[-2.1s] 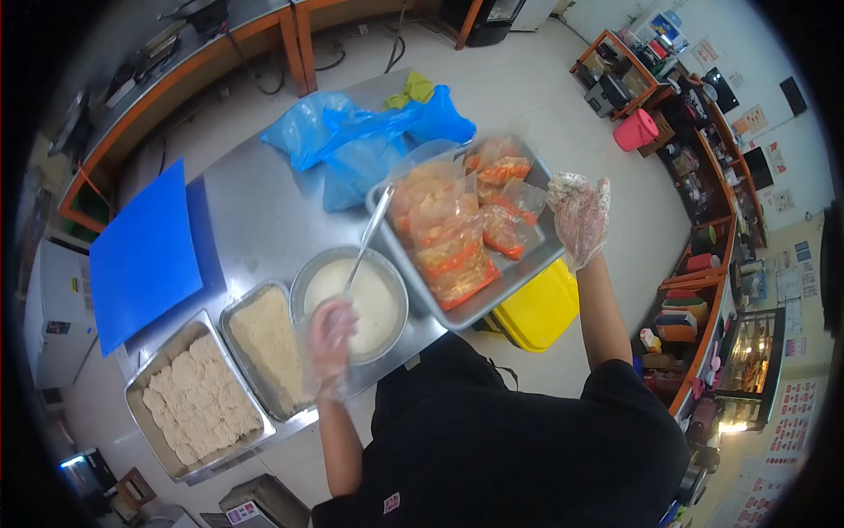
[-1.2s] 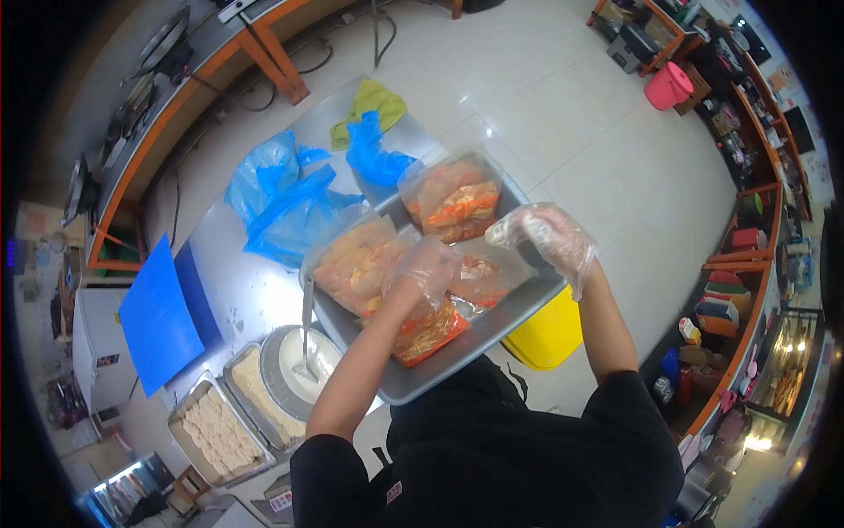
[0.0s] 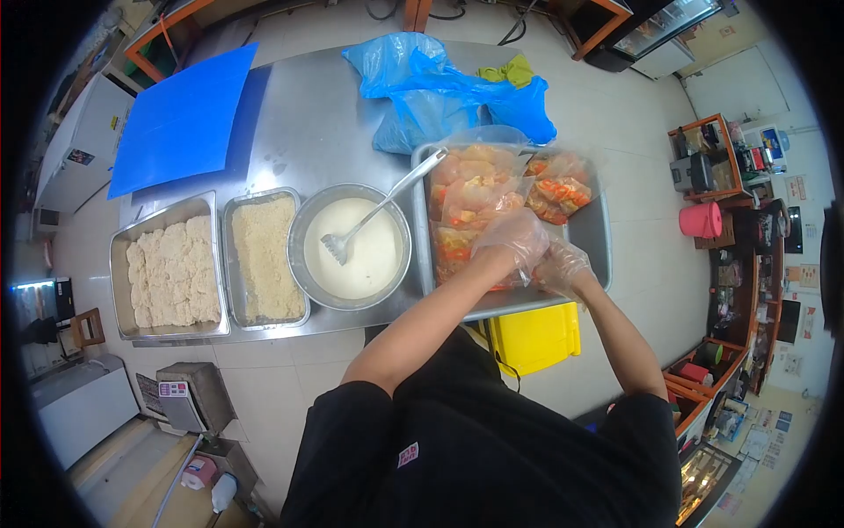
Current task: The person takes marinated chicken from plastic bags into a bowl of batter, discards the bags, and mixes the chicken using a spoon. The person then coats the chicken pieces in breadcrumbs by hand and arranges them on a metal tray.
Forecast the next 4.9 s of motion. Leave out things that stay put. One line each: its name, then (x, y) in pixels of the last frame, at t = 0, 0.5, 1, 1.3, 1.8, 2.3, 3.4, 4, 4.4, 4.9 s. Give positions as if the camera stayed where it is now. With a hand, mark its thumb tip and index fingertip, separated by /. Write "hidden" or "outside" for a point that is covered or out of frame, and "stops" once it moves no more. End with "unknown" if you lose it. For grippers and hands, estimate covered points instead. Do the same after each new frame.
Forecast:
clear plastic chicken bag: (545, 261) (531, 255) (526, 254) (536, 257) (536, 257) (536, 258) (547, 250) (554, 259) (548, 268) (529, 260)
marinated chicken piece: hidden (541, 249) (565, 241) (545, 199) (354, 266) (373, 268) stops
left hand: (534, 241)/(527, 240) (512, 234)/(504, 239) (507, 238)/(503, 246) (511, 255)/(502, 255) (514, 264)/(509, 238) (511, 246)/(507, 247) (529, 253)/(521, 253) (545, 251)/(530, 252) (537, 256)/(528, 260) (521, 252)/(513, 249)
right hand: (528, 263)/(527, 248) (545, 251)/(546, 243) (580, 246)/(581, 228) (559, 220)/(559, 182) (357, 266)/(342, 259) (543, 244)/(531, 230) (510, 275)/(511, 259) (530, 287)/(531, 268) (517, 272)/(522, 260) (546, 274)/(549, 261)

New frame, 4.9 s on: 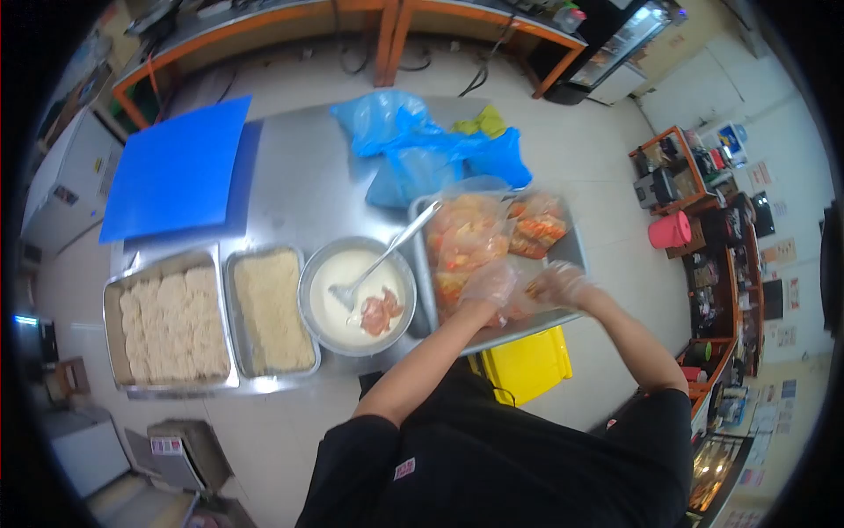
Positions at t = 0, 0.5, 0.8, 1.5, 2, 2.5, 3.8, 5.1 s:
clear plastic chicken bag: (522, 290) (536, 298) (534, 303) (619, 326) (650, 345) (561, 357) (519, 357) (519, 357)
small marinated chicken piece: (537, 286) (383, 285) (369, 293) stops
left hand: (513, 285)/(505, 284) (514, 307)/(512, 301) (518, 311)/(516, 308) (626, 309)/(615, 310) (655, 330)/(645, 333) (579, 351)/(566, 351) (458, 285)/(456, 277) (469, 321)/(474, 314)
right hand: (538, 301)/(538, 289) (385, 299)/(380, 282) (374, 281)/(364, 256) (643, 278)/(656, 253) (699, 294)/(708, 278) (686, 298)/(693, 283) (519, 280)/(517, 262) (474, 295)/(473, 286)

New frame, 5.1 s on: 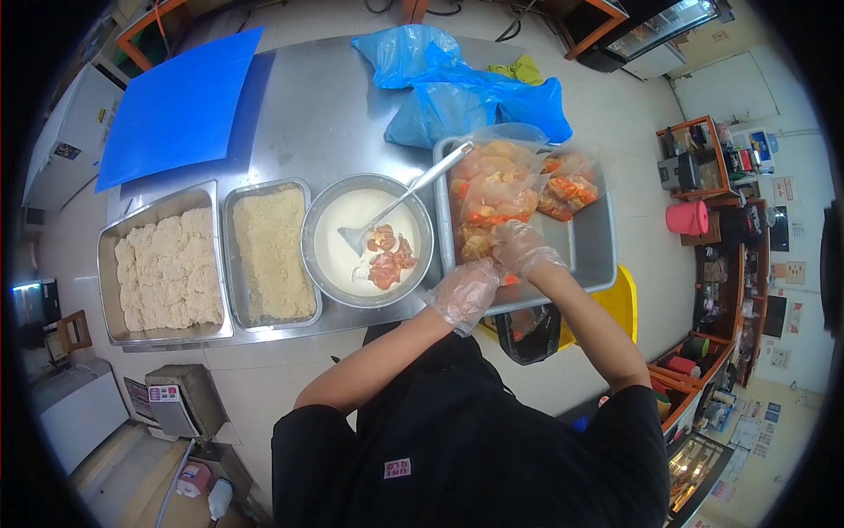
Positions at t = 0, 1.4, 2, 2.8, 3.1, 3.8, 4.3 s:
clear plastic chicken bag: (567, 195) (574, 193) (565, 201) (562, 217) (548, 234) (554, 247) (560, 259)
left hand: (490, 281)/(495, 274) (602, 185)/(605, 180) (564, 218)/(564, 211) (563, 238)/(565, 231) (556, 250)/(556, 246) (550, 240)/(552, 239) (543, 249)/(551, 243)
right hand: (498, 253)/(497, 243) (640, 221)/(636, 213) (606, 188)/(599, 175) (561, 233)/(554, 214) (545, 247)/(535, 217) (544, 253)/(530, 231) (565, 259)/(555, 240)

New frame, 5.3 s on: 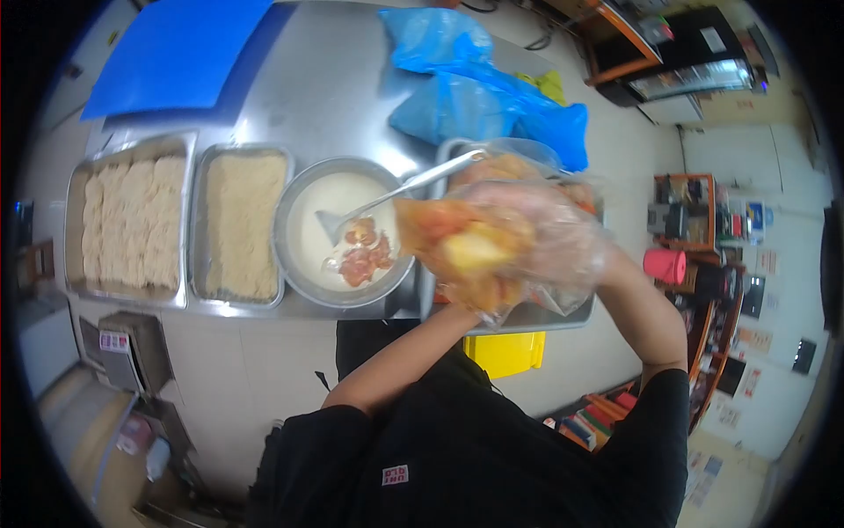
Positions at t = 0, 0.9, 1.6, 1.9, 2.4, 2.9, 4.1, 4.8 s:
clear plastic chicken bag: hidden (496, 296) (553, 287) (562, 291) (546, 280) (554, 290) (556, 279) (536, 299)
marinated chicken piece: (464, 248) (330, 235) (327, 247) stops
marinated chicken piece: hidden hidden hidden hidden hidden hidden (621, 278) (341, 214)
left hand: (532, 286)/(536, 268) (533, 278)/(535, 252) (524, 287)/(538, 280) (531, 295)/(545, 290) (535, 291)/(545, 285) (537, 290)/(548, 285) (531, 288)/(540, 279) (525, 294)/(534, 285)
right hand: (482, 266)/(455, 211) (336, 272)/(322, 229) (620, 277)/(614, 265) (537, 293)/(530, 277) (511, 264)/(501, 253) (530, 294)/(527, 276) (632, 293)/(630, 273) (338, 248)/(340, 225)

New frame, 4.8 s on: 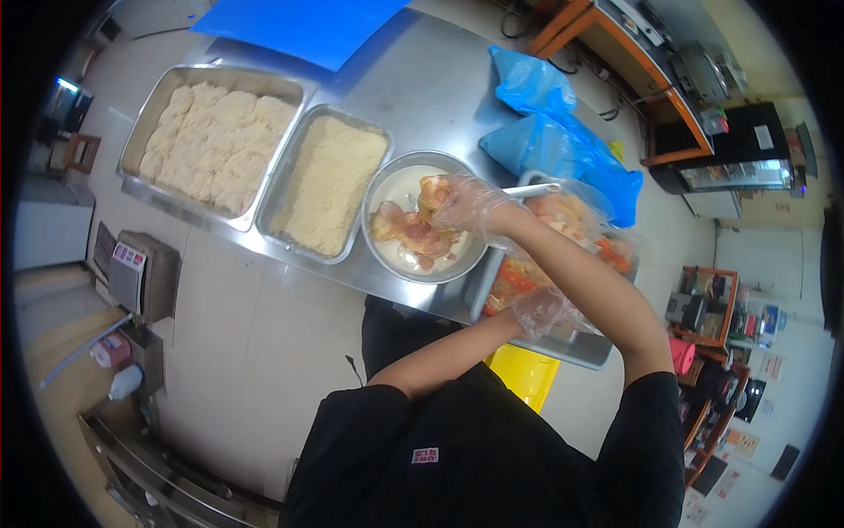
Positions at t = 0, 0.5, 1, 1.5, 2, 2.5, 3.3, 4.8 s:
clear plastic chicken bag: (570, 325) (572, 321) (551, 317) (560, 325) (548, 325) (556, 324) (574, 330) (595, 372)
marinated chicken piece: (435, 198) (407, 222) (407, 222) (407, 222) (407, 222) (407, 222) (407, 222) hidden
small marinated chicken piece: hidden hidden hidden hidden (555, 328) (589, 336) (629, 317) hidden
left hand: (561, 318)/(570, 312) (556, 318)/(568, 318) (563, 326)/(575, 321) (567, 325)/(573, 323) (569, 322)/(569, 319) (573, 323)/(575, 319) (566, 329)/(568, 327) (675, 400)/(678, 402)
right hand: (433, 219)/(436, 204) (517, 222)/(517, 203) (563, 311)/(559, 293) (545, 308)/(540, 295) (559, 327)/(558, 320) (600, 344)/(603, 337) (640, 313)/(637, 309) (697, 438)/(708, 429)

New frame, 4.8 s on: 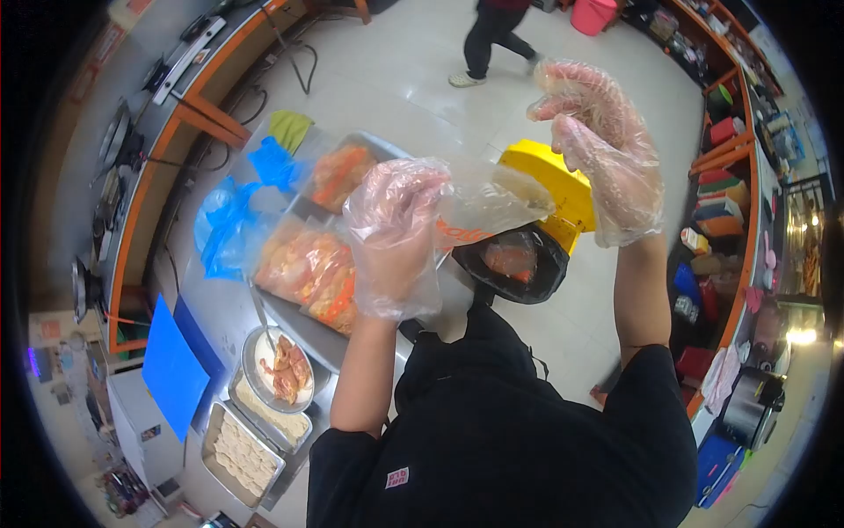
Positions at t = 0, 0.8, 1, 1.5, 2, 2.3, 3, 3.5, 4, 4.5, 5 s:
clear plastic chicken bag: (488, 205) (534, 247) (531, 258) (531, 258) (531, 258) (531, 258) (531, 258) (531, 258) (531, 258) hidden hidden
clear plastic chicken bag: (339, 176) (339, 176) (339, 176) (339, 179) (347, 176) (368, 222) (405, 254) (408, 253) (399, 265) (388, 264) (396, 263)
marinated chicken piece: hidden hidden hidden hidden hidden hidden hidden (385, 269) (249, 328) (236, 374) (251, 380)
left hand: (432, 190)/(436, 183) (541, 246)/(539, 235) (535, 239)/(534, 228) (293, 176)/(285, 171) (321, 191)/(317, 189) (341, 239)/(350, 236) (363, 262)/(371, 255) (342, 256)/(359, 259) (332, 270)/(352, 263) (341, 272)/(352, 254) (331, 274)/(341, 254)
right hand: (556, 122)/(551, 72) (663, 112)/(661, 90) (617, 106)/(610, 83) (441, 137)/(428, 121) (425, 183)/(413, 166) (379, 233)/(377, 220) (377, 289)/(374, 273) (385, 280)/(374, 269) (252, 342)/(246, 314) (241, 388)/(234, 365) (254, 383)/(247, 375)

